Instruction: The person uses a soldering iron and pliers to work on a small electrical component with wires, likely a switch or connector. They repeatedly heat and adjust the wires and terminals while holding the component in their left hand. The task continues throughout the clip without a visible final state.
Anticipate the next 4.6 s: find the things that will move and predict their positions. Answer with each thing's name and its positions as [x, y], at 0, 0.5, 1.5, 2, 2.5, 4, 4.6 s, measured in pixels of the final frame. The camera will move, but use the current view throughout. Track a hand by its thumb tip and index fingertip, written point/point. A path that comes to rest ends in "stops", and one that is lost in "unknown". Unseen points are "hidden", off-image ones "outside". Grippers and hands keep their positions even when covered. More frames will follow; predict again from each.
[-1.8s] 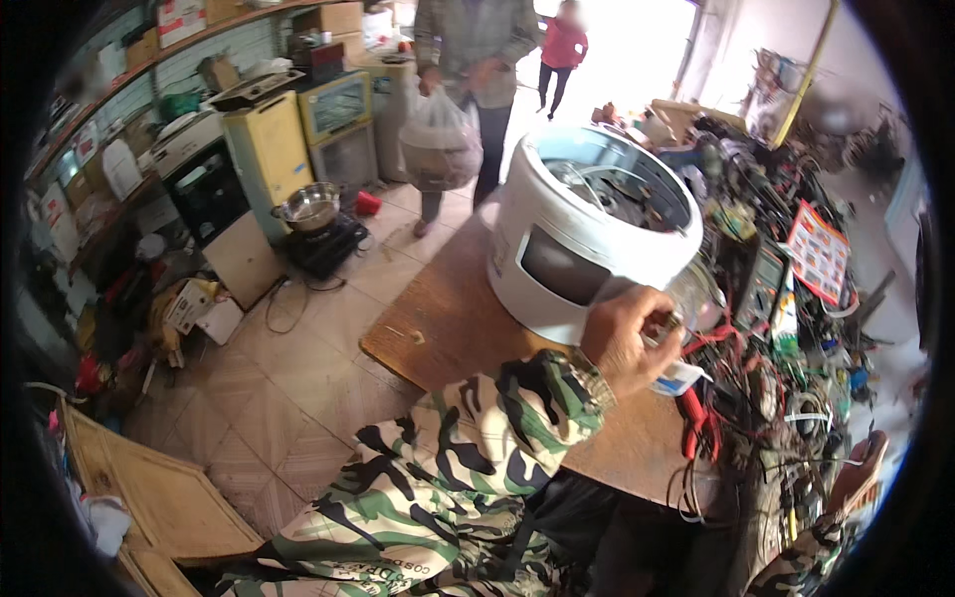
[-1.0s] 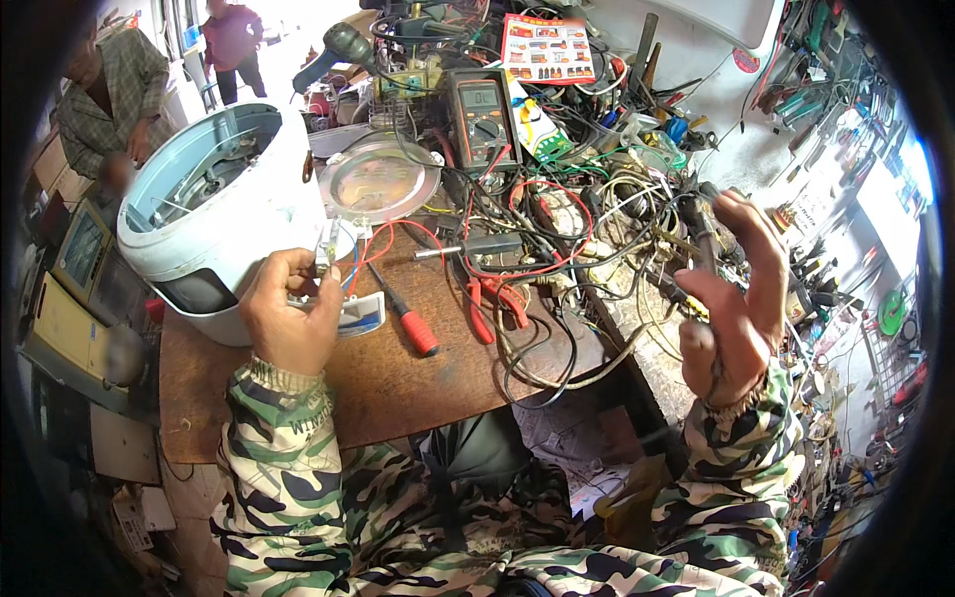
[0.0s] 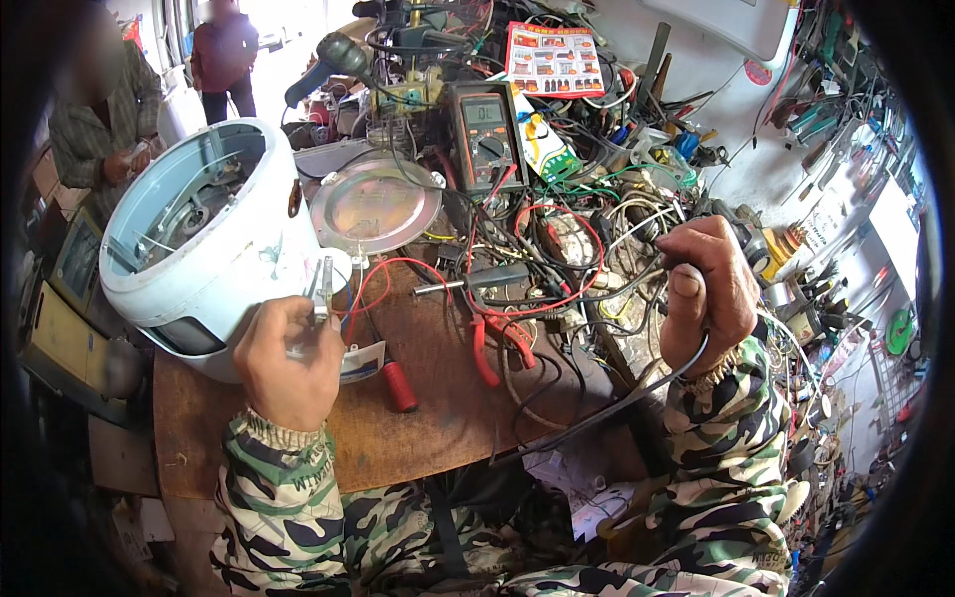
white cooker switch panel with metal lever and wires: [343, 337] [328, 336] [311, 339] [328, 336] [328, 355] [332, 379] [359, 369]
grey multimeter probe with black lead: [686, 269] [786, 378] [697, 285] [533, 240] [538, 184] [498, 371] [523, 357]
red-tipped multimeter probe with red lead: hidden hidden hidden hidden hidden [493, 336] [531, 335]
left hand: [326, 324]/[306, 310] [312, 319]/[290, 304] [292, 318]/[272, 305] [297, 327]/[276, 315] [314, 324]/[295, 311] [370, 383]/[326, 326] [409, 374]/[352, 325]
right hand: [671, 265]/[669, 239] [831, 463]/[784, 332] [684, 247]/[691, 248] [520, 244]/[520, 234] [516, 189]/[533, 190] [517, 300]/[494, 309] [507, 332]/[506, 347]

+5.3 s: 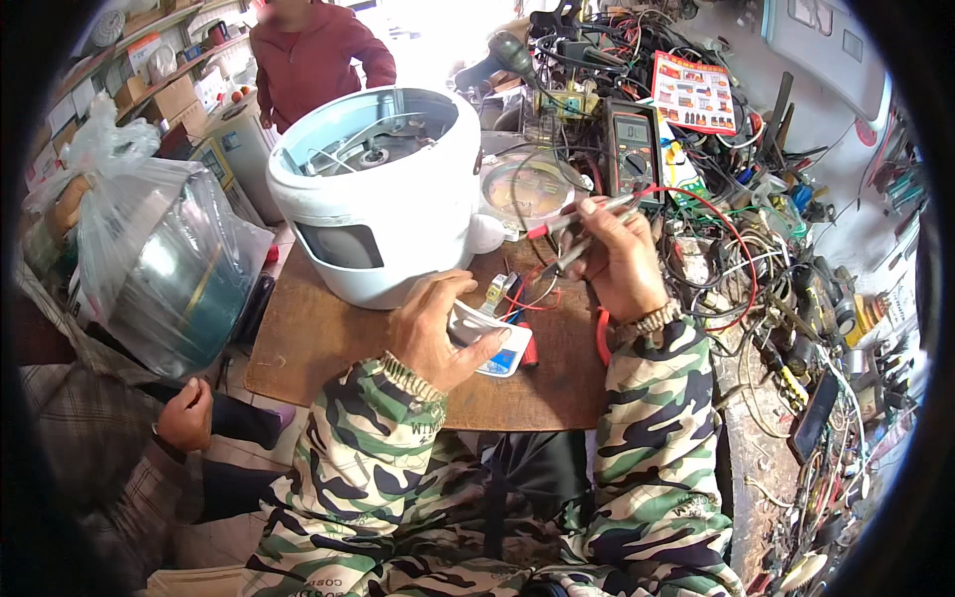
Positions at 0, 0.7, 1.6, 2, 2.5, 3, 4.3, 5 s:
white cooker switch panel with metal lever and wires: [491, 334] [512, 341] [512, 341] [512, 341] [512, 341] [512, 341] [512, 341] [469, 359]
grey multimeter probe with black lead: [576, 249] [567, 270] [589, 297] [580, 295] [564, 282] [497, 240] [479, 226] [375, 317]
red-tipped multimeter probe with red lead: [585, 213] [552, 238] [507, 251] [561, 252] [598, 267] [596, 280] [587, 279] [580, 296]
red-handled screwdriver: [528, 346] [528, 346] [528, 346] [528, 346] [528, 346] [528, 346] [559, 301] [551, 304]
left hand: [500, 331]/[471, 284] [518, 269]/[519, 251] [489, 281]/[489, 266] [548, 297]/[540, 273] [570, 314]/[564, 282] [479, 260]/[474, 253] [499, 260]/[489, 255] [419, 337]/[413, 318]
right hand: [587, 204]/[571, 215] [552, 246]/[538, 262] [566, 273]/[554, 294] [559, 273]/[558, 263] [571, 252]/[589, 260] [579, 247]/[571, 283] [576, 285]/[578, 286] [565, 285]/[561, 299]

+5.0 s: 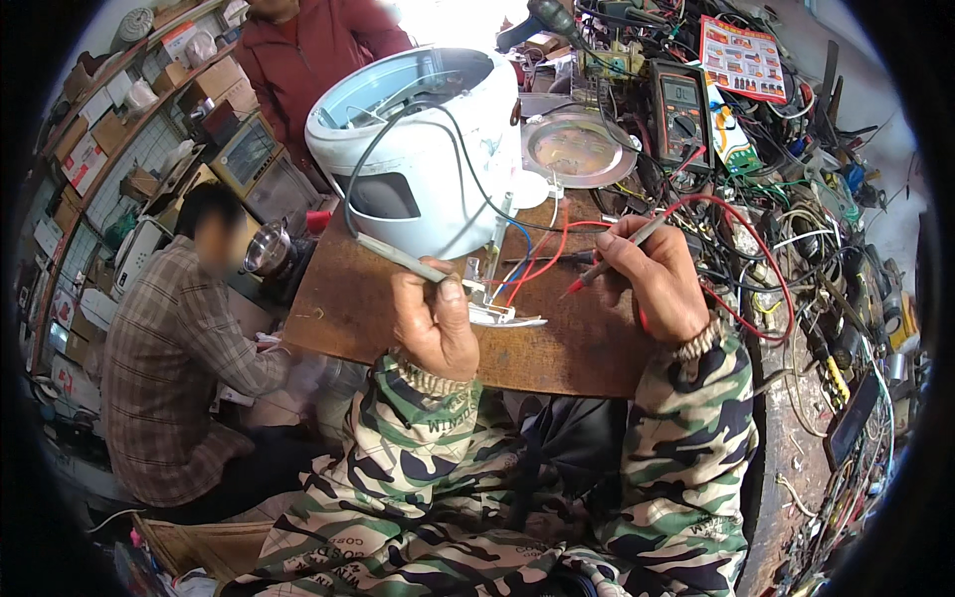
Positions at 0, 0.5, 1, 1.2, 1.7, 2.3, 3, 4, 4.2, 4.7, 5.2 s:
white cooker switch panel with metal lever and wires: [495, 306] [481, 336] [465, 333] [465, 333] [465, 333] [468, 330] [468, 328] [469, 328] [465, 328] [468, 326] [475, 324]
grey multimeter probe with black lead: [406, 261] [413, 304] [365, 316] [370, 330] [375, 326] [370, 349] [376, 374] [372, 350] [362, 354] [366, 348] [379, 342]
red-tipped multimeter probe with red lead: [616, 252] [562, 337] [552, 350] [554, 347] [559, 341] [554, 342] [551, 340] [534, 359] [521, 360] [519, 360] [536, 355]
left hand: [447, 282]/[444, 264] [431, 333]/[441, 328] [376, 339]/[393, 327] [393, 348]/[400, 332] [400, 340]/[403, 325] [410, 360]/[400, 345] [419, 373]/[395, 358] [413, 355]/[396, 339] [402, 357]/[385, 343] [405, 352]/[386, 341] [414, 345]/[402, 333]
right hand: [600, 239]/[597, 255] [551, 323]/[539, 341] [539, 341]/[526, 348] [537, 343]/[529, 341] [532, 339]/[529, 337] [526, 342]/[523, 341] [523, 340]/[518, 340] [516, 362]/[506, 350] [503, 362]/[490, 347] [503, 362]/[494, 347] [517, 355]/[508, 340]

